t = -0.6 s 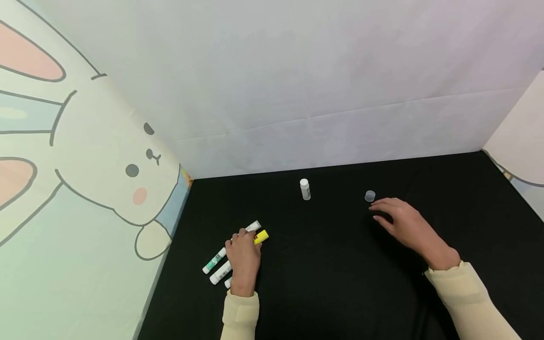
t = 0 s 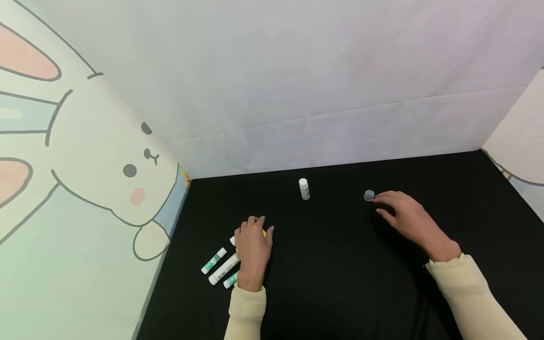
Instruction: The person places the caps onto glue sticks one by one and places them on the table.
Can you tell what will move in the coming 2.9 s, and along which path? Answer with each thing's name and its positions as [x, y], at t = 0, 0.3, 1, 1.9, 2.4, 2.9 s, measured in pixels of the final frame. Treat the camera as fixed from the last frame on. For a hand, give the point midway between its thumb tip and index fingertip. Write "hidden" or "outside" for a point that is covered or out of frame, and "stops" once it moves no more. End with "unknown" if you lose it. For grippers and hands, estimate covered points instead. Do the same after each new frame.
left hand: [268, 224] [277, 216] [292, 207] [299, 197] [301, 192] [305, 190]
right hand: [380, 209] [381, 205] [379, 200] [374, 198] stops

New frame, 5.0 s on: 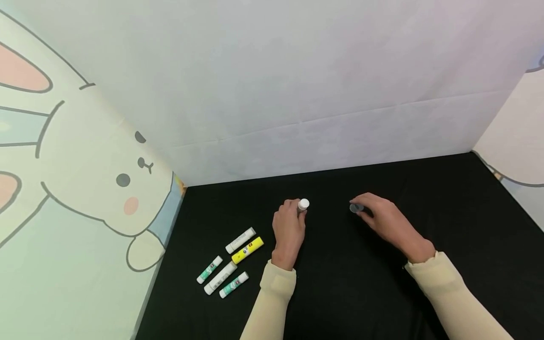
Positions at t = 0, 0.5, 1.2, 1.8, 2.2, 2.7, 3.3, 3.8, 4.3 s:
white glue stick: [301, 208] [304, 215] [306, 223] [308, 230] [308, 233] [309, 235] [307, 237] stops
clear plastic cap: [355, 207] [349, 210] [341, 216] [338, 221] [333, 226] [327, 233] [323, 236] [322, 238] [322, 240]
left hand: [306, 209] [310, 218] [311, 224] [313, 232] [314, 235] [315, 238] [315, 239] [316, 241] [317, 243]
right hand: [358, 211] [352, 215] [345, 220] [341, 226] [335, 232] [330, 239] [326, 244] [324, 245] [323, 248]

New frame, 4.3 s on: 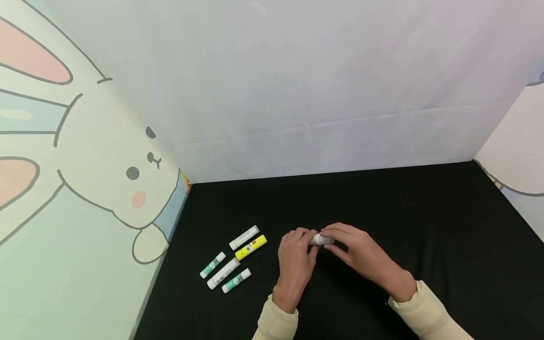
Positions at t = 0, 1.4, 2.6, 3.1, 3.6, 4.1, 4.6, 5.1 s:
white glue stick: [311, 240] [309, 244] [307, 247] [301, 251] [297, 254] [282, 257] [274, 258] [267, 258]
clear plastic cap: [326, 239] [321, 245] [319, 247] [313, 250] [308, 251] [295, 252] [286, 253] [278, 253]
left hand: [321, 242] [318, 244] [317, 247] [310, 251] [302, 254] [286, 257] [278, 258] [269, 260]
right hand: [327, 246] [322, 252] [320, 254] [315, 257] [313, 258] [318, 256] [328, 251] [340, 247]

